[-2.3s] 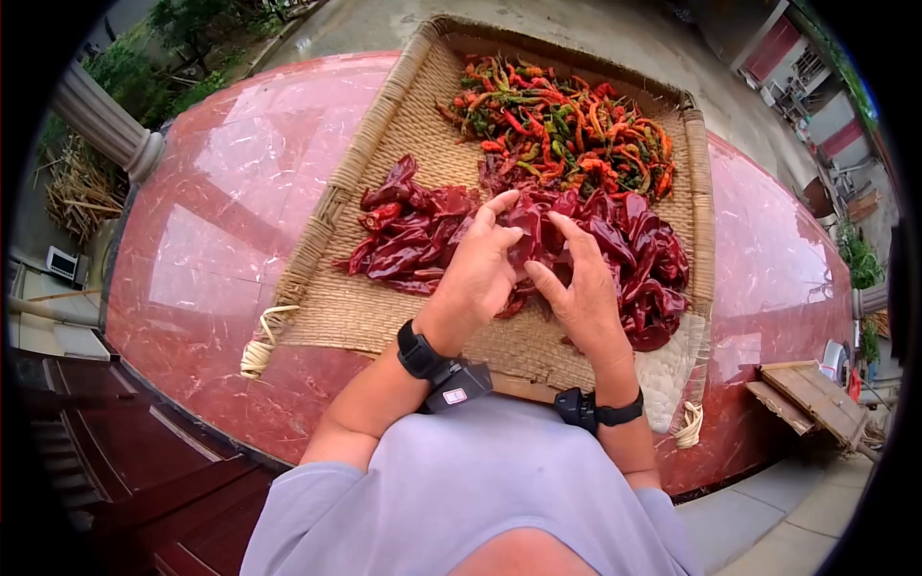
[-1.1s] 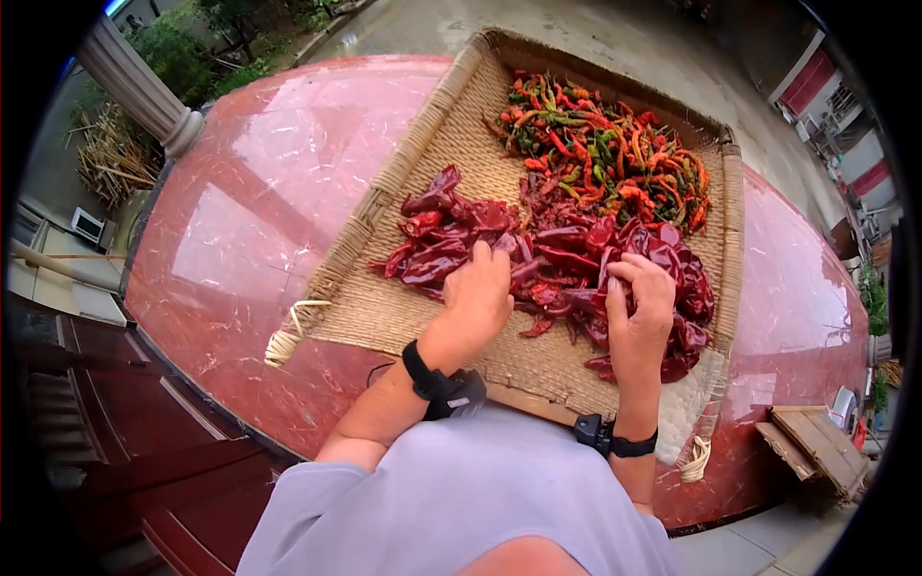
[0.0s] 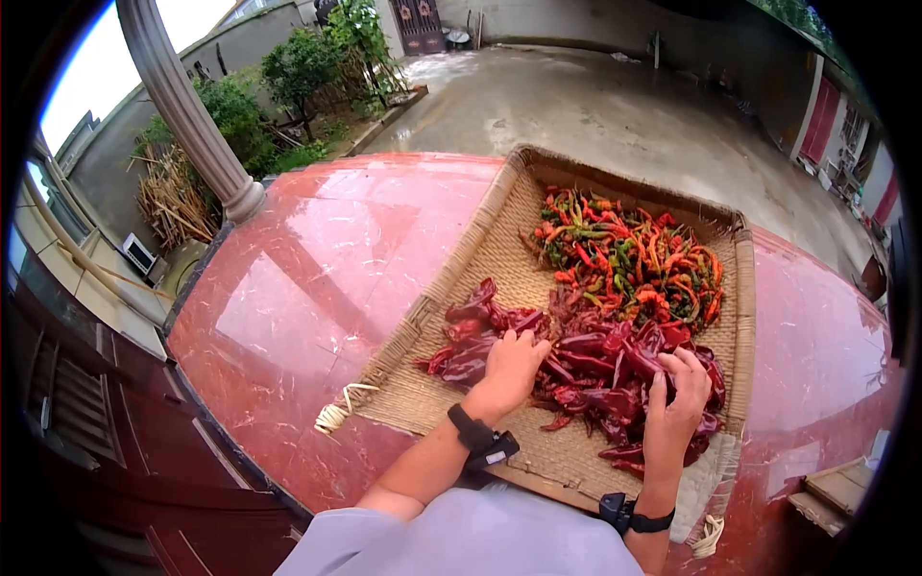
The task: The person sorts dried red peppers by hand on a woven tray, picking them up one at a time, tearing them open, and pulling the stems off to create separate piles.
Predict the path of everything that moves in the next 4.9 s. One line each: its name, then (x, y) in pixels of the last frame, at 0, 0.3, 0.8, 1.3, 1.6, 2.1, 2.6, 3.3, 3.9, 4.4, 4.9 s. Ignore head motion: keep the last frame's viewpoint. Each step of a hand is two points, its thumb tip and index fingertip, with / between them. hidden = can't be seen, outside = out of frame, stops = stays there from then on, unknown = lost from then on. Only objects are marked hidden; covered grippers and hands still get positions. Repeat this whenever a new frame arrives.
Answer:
short wide dried red pepper: hidden (527, 336) (567, 377) (574, 446) stops
handful of dried red peppers: hidden hidden (522, 327) (532, 325) (531, 320) (517, 326) (580, 332) (573, 340) (598, 355) (631, 375) (639, 371)
left hand: (526, 365)/(541, 353) (539, 349)/(536, 325) (565, 370)/(570, 341) (523, 338)/(529, 306) (520, 332)/(512, 311) (507, 323)/(513, 312) (583, 321)/(580, 311) (553, 320)/(573, 329) (605, 358)/(605, 345) (623, 378)/(627, 365) (639, 394)/(639, 340)
right hand: (662, 377)/(668, 360) (624, 380)/(626, 361) (628, 372)/(631, 346) (669, 378)/(681, 355) (662, 380)/(672, 357) (658, 374)/(662, 354) (563, 372)/(583, 352) (580, 373)/(590, 358) (698, 394)/(709, 381) (715, 380)/(721, 371) (706, 379)/(712, 363)

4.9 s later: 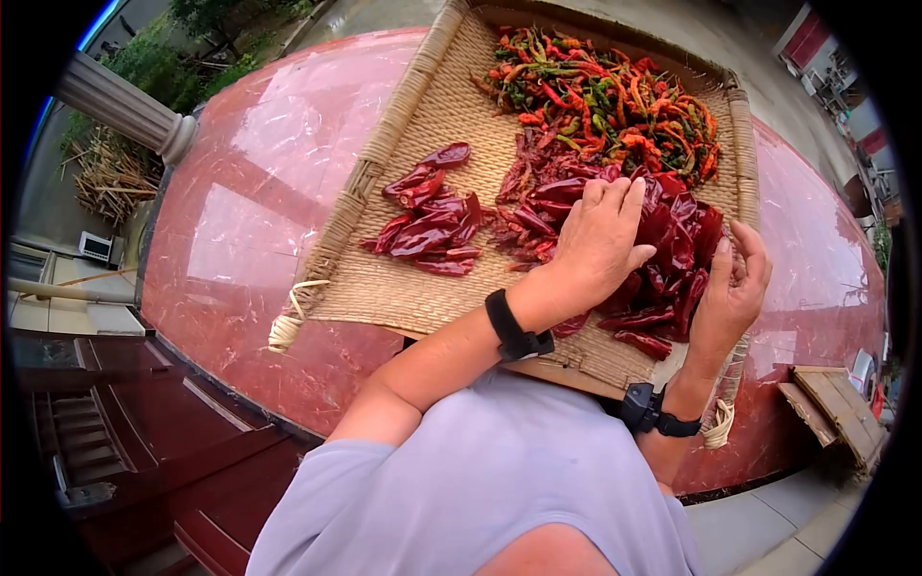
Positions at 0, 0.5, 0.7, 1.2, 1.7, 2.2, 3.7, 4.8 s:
wrinkled dried red pepper: (422, 236) (423, 230) (430, 225) (574, 306) (574, 306) (574, 306) (574, 306) hidden
slender dried red pepper: (444, 266) (444, 266) (444, 266) (444, 266) (462, 262) (508, 272) hidden hidden
left hand: (644, 253)/(639, 185) (422, 241)/(421, 213) (431, 232)/(428, 214) (467, 261)/(465, 230) (449, 272)/(460, 245) (491, 287)/(511, 264) (475, 201)/(473, 169) (443, 223)/(467, 177)
right hand: (728, 241)/(733, 223) (656, 234)/(655, 215) (642, 238)/(638, 218) (636, 242)/(634, 225) (630, 243)/(628, 229) (541, 269)/(521, 230) (664, 236)/(669, 224) (628, 229)/(632, 205)

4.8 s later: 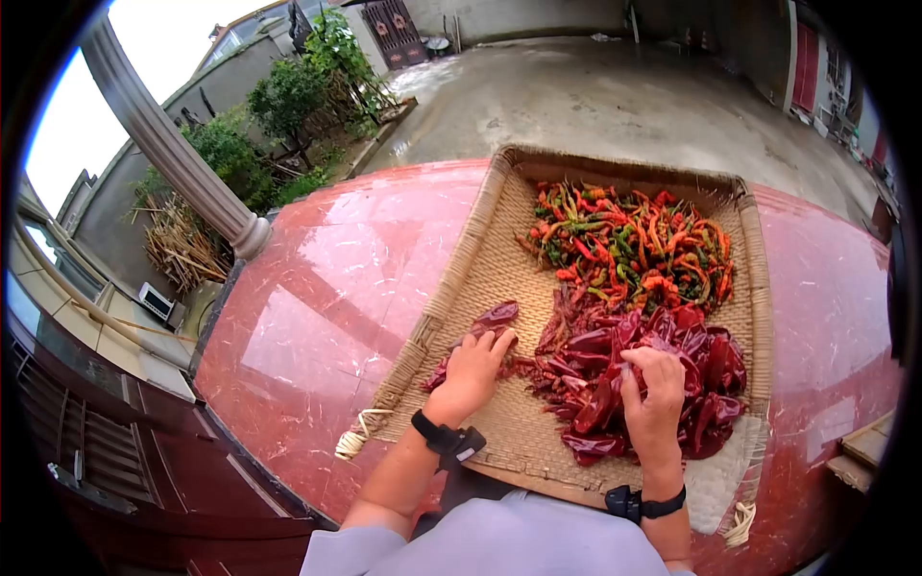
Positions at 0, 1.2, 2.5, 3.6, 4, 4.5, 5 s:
small bunch of dried red peppers: (501, 364) (586, 385) hidden hidden hidden hidden hidden
dark red dried pepper pods: (497, 315) (497, 315) (502, 316) (530, 386) (578, 415) (614, 440) (660, 420)
left hand: (489, 371)/(509, 334) (579, 407)/(586, 360) (488, 339)/(489, 319) (534, 401)/(537, 380) (580, 433)/(587, 417) (615, 462)/(624, 439) (664, 430)/(660, 399)
right hand: (631, 374)/(632, 355) (582, 399)/(600, 359) (643, 385)/(646, 364) (667, 428)/(681, 407) (652, 444)/(664, 423) (620, 459)/(628, 440) (697, 426)/(713, 405)

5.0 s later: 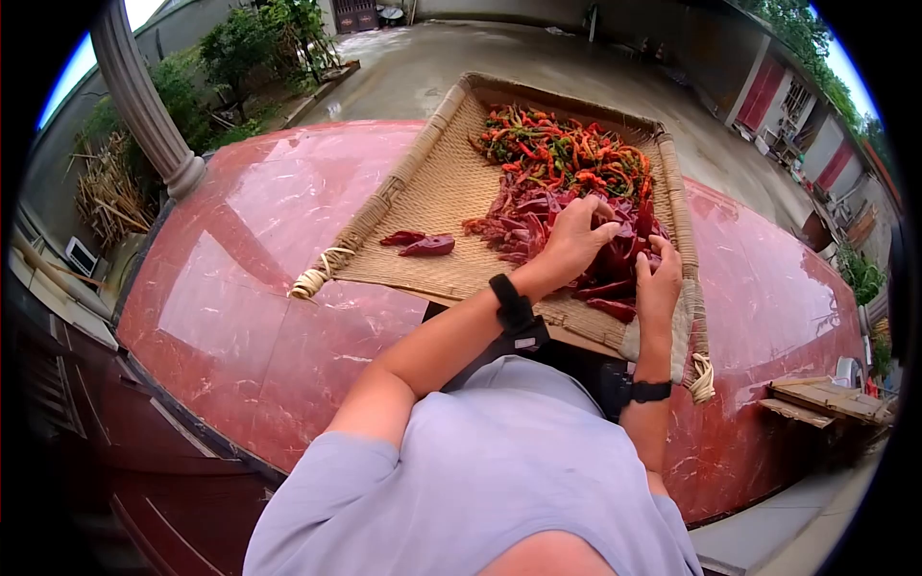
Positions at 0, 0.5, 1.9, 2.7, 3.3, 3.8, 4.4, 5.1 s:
tapered dark red dried pepper: (429, 246) (439, 245) (477, 214) stops
dried red pepper pod: hidden hidden (555, 266) (568, 243) (426, 225) (436, 231) hidden hidden
long curved dried red pepper: hidden hidden hidden hidden (550, 269) (524, 237) (534, 246) (534, 246)
small dried red pepper: hidden hidden hidden (560, 292) (560, 292) (560, 292) (548, 287) (455, 212)
left hand: (618, 228)/(609, 211) (422, 236)/(422, 230) (530, 273)/(526, 252) (556, 265)/(555, 242) (428, 231)/(410, 214) (511, 223)/(513, 231) (452, 213)/(443, 197) (449, 214)/(444, 222)
right hand: (642, 255)/(652, 237) (643, 259)/(647, 245) (607, 269)/(604, 259) (580, 272)/(582, 253) (580, 281)/(579, 261) (566, 275)/(565, 263) (563, 292)/(555, 278) (563, 282)/(557, 265)

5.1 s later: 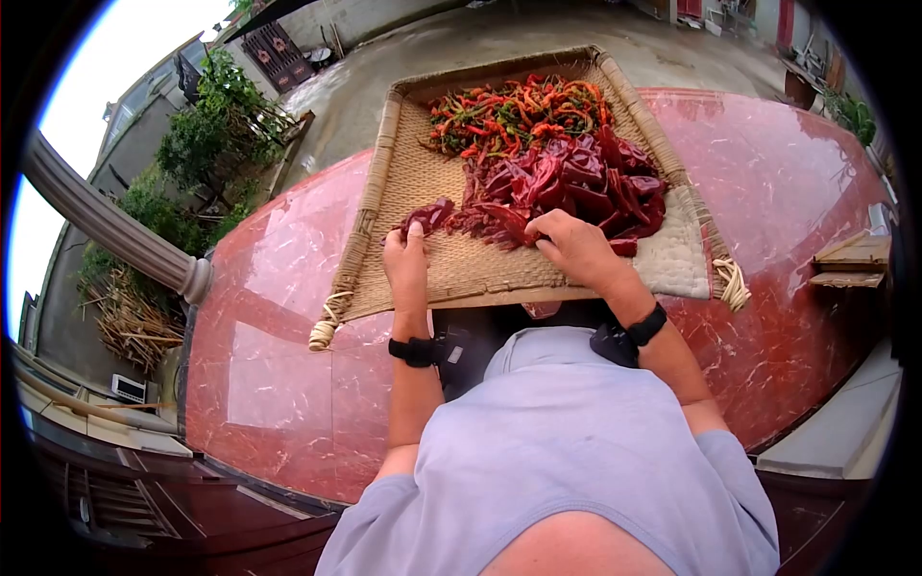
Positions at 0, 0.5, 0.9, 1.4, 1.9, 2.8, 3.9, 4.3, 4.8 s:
long curved dried red pepper: (504, 219) (499, 226) (504, 226) (392, 224) (385, 235) hidden hidden hidden hidden
broad dried red pepper: hidden hidden hidden (581, 195) (560, 192) (404, 219) stops
flat dried red pepper: hidden hidden hidden hidden hidden hidden hidden (516, 167) (487, 206)
left hand: (416, 223)/(417, 232) (487, 244)/(483, 238) (515, 232)/(513, 228) (413, 222)/(397, 226) (508, 223)/(502, 205) (442, 234)/(423, 216) (431, 233)/(409, 218) (497, 231)/(495, 219) (471, 218)/(479, 219)
right hand: (545, 242)/(533, 228) (538, 247)/(525, 241) (521, 247)/(514, 236) (590, 205)/(585, 183) (563, 190)/(567, 175) (574, 207)/(584, 195) (544, 196)/(526, 177) (539, 173)/(531, 160) (522, 200)/(519, 199)

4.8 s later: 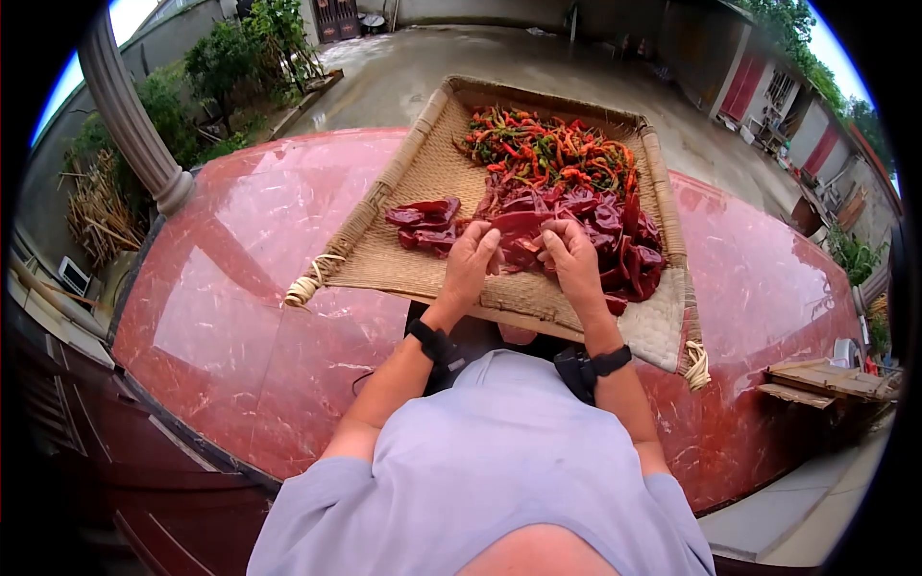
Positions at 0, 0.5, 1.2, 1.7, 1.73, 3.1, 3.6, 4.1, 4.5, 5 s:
flat dried red pepper: (517, 225) (422, 213) stops
dark dried red pepper: hidden (509, 255) (457, 216) (438, 240) (438, 240) hidden hidden hidden hidden hidden
narrow orange-red dried pepper: hidden hidden (512, 268) (512, 268) (512, 268) (463, 218) (432, 240) stops
smooth dried red pepper: hidden hidden hidden hidden hidden (532, 240) (516, 230) (439, 221) stops
left hand: (495, 230)/(500, 234) (479, 234)/(477, 223) (460, 224)/(453, 219) (512, 247)/(505, 228) (514, 248)/(507, 229) (470, 231)/(461, 223) (499, 241)/(488, 217) (457, 226)/(431, 209) (475, 232)/(467, 220) (485, 241)/(476, 228)
right hand: (546, 231)/(542, 230) (528, 267)/(528, 251) (577, 245)/(568, 224) (578, 250)/(578, 237) (574, 251)/(574, 239) (540, 253)/(542, 238) (538, 237)/(540, 232) (541, 215)/(550, 191) (530, 202)/(536, 177) (533, 217)/(517, 209)

